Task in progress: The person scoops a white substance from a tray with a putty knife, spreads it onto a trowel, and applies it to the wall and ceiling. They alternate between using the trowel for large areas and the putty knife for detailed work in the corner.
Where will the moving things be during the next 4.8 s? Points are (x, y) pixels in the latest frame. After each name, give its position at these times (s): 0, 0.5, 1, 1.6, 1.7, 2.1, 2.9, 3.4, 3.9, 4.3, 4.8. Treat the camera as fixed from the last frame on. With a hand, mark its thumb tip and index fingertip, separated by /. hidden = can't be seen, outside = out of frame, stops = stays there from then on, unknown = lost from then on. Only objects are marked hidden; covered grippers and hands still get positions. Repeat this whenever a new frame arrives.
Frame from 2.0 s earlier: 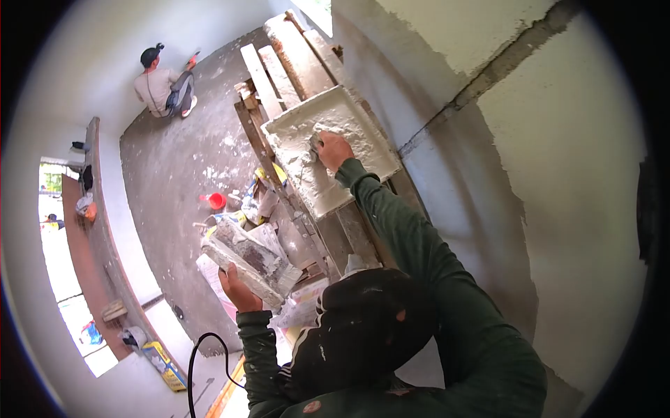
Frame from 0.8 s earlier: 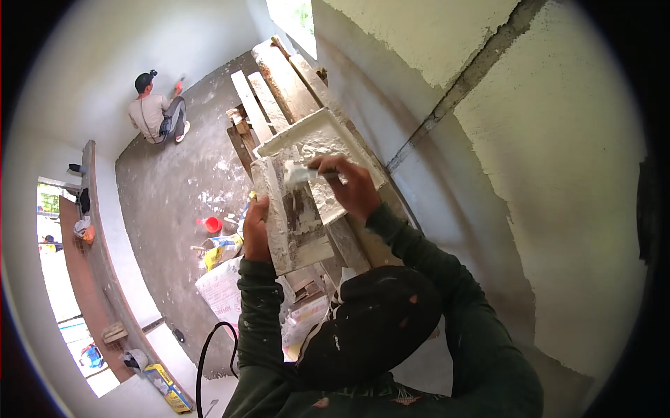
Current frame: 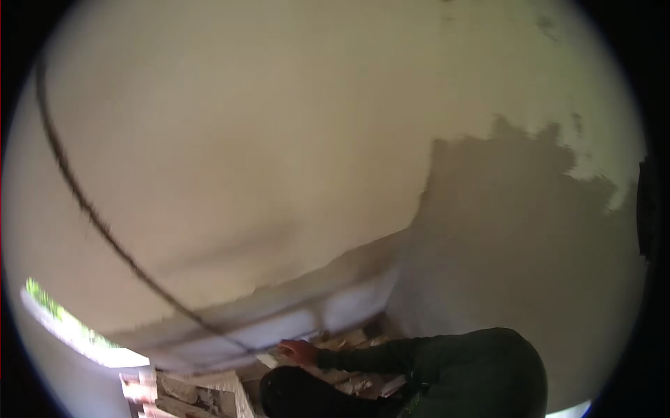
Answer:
rectangular plastering trowel: (197, 397) (392, 205) (449, 159) (440, 134) (441, 132) (488, 165) (509, 138) (482, 205) (465, 205) (491, 205) (488, 210)
small metal putty knife: (271, 356) (465, 326) (488, 328) (489, 346) (487, 349) (485, 352) (487, 358) (523, 290) (495, 229) (519, 145) (506, 246)
left hand: (192, 417)/(194, 406) (372, 207)/(374, 200) (445, 158)/(438, 154) (445, 151)/(436, 139) (447, 151)/(439, 137) (491, 196)/(485, 174) (514, 169)/(506, 147) (475, 201)/(472, 199) (459, 199)/(452, 191) (488, 209)/(477, 195) (479, 201)/(472, 189)
right hand: (282, 356)/(280, 348) (475, 327)/(474, 319) (498, 327)/(496, 321) (496, 344)/(494, 340) (494, 347)/(492, 343) (492, 349)/(490, 345) (491, 356)/(489, 350) (525, 294)/(524, 287) (507, 244)/(503, 230) (528, 160)/(525, 146) (511, 243)/(504, 246)

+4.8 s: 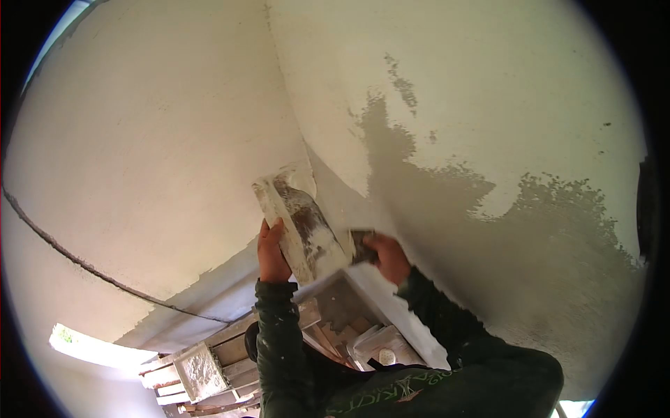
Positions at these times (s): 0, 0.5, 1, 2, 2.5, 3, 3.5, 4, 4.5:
rectangular plastering trowel: (303, 224) (389, 141) (300, 143) (269, 40) (436, 133) (284, 93) (292, 100) (276, 196) (224, 209)
small metal putty knife: (362, 246) (403, 332) (404, 334) (392, 321) (388, 322) (405, 334) (409, 333) (362, 251) (284, 86)
left hand: (282, 220)/(285, 205) (394, 175)/(379, 148) (305, 149)/(296, 136) (276, 48)/(271, 31) (410, 177)/(394, 130) (290, 111)/(282, 92) (297, 114)/(290, 97) (282, 205)/(270, 188) (234, 220)/(223, 206)
right hand: (368, 242)/(361, 245) (404, 327)/(404, 329) (406, 332)/(408, 333) (398, 318)/(400, 318) (395, 318)/(398, 318) (408, 330)/(411, 331) (413, 330)/(416, 331) (365, 248)/(370, 246) (280, 86)/(287, 78)

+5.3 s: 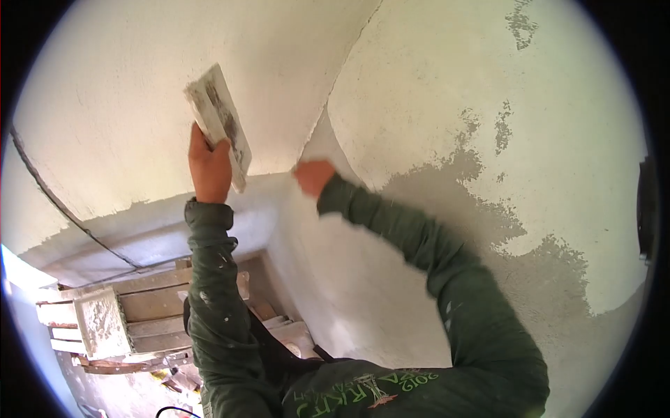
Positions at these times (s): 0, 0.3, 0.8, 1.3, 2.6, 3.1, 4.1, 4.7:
rectangular plastering trowel: (220, 125) (276, 121) (261, 134) (237, 132) (234, 134) (318, 83) (303, 159) (235, 152)
small metal putty knife: (296, 170) (314, 254) (358, 56) (357, 56) (315, 226) (322, 295) (404, 244) (348, 189)
left hand: (227, 142)/(219, 119) (274, 138)/(271, 116) (263, 149)/(258, 130) (240, 146)/(231, 122) (236, 154)/(230, 136) (316, 103)/(316, 80) (285, 145)/(290, 139) (209, 140)/(219, 126)
right hand: (304, 177)/(303, 176) (317, 248)/(318, 250) (360, 60)/(365, 60) (355, 54)/(360, 50) (322, 221)/(326, 226) (334, 292)/(336, 294) (401, 250)/(401, 246) (364, 212)/(357, 199)

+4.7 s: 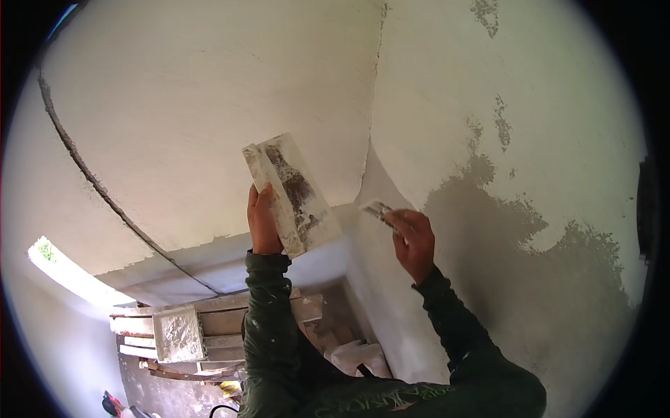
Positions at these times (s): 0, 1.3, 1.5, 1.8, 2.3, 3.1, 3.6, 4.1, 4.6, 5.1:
rectangular plastering trowel: (292, 194) (333, 170) (343, 201) (351, 205) (353, 205) (350, 204) (347, 201) (349, 200) (346, 198) (328, 162)
small metal putty knife: (379, 212) (332, 9) outside outside outside outside outside outside (385, 9) (355, 124)
left hand: (271, 188)/(278, 177) (323, 172)/(327, 160) (340, 196)/(343, 188) (348, 200)/(354, 192) (348, 200)/(355, 194) (347, 196)/(354, 191) (342, 194)/(350, 189) (343, 194)/(350, 189) (341, 192)/(350, 188) (317, 152)/(326, 145)
right hand: (396, 230)/(385, 219) (339, 18)/(332, 6) outside outside outside outside outside outside (384, 22)/(383, 19) (364, 116)/(365, 117)

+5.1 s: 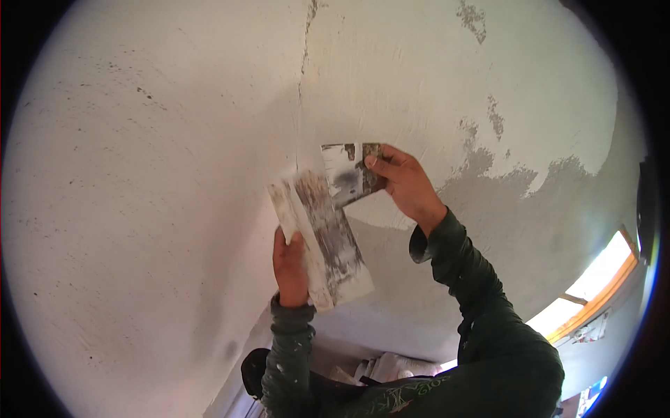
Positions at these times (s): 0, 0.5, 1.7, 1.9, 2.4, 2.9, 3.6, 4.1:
rectangular plastering trowel: (320, 239) (315, 233) (301, 237) (302, 236) (299, 238) (298, 238) (300, 238) (303, 238)
small metal putty knife: (353, 170) (391, 203) (343, 186) (314, 82) (328, 1) (339, 7) outside (332, 20)
left hand: (299, 236)/(297, 219) (284, 238)/(282, 219) (281, 249)/(266, 222) (287, 250)/(277, 221) (285, 248)/(275, 219) (282, 246)/(276, 219) (287, 245)/(279, 216) (289, 243)/(283, 216)
right hand: (371, 154)/(362, 156) (403, 208)/(398, 206) (364, 218)/(341, 206) (345, 97)/(324, 81) outside outside outside (321, 5)/outside

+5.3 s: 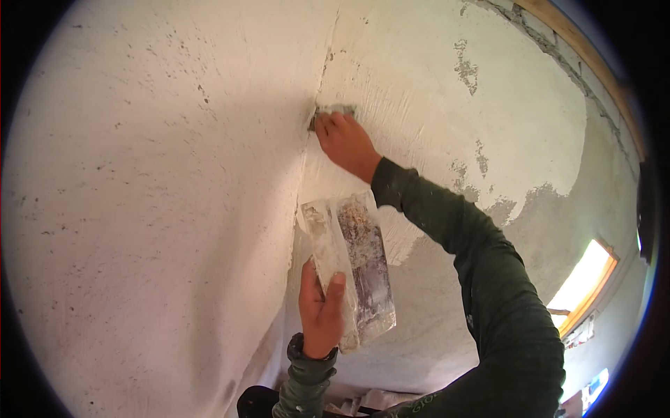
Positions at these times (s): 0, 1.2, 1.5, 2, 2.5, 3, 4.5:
small metal putty knife: (331, 115) (411, 283) (385, 196) (381, 36) (398, 19) (397, 8) (330, 129)
left hand: (338, 276)/(329, 253) (331, 279)/(315, 257) (345, 285)/(329, 259) (344, 282)/(331, 257) (340, 284)/(326, 260) (342, 280)/(329, 256) (347, 286)/(331, 260)
right hand: (333, 130)/(328, 122) (428, 293)/(422, 294) (407, 210)/(393, 199) (386, 28)/(390, 26) (402, 14)/(410, 15) outside/(407, 7) (331, 151)/(328, 142)

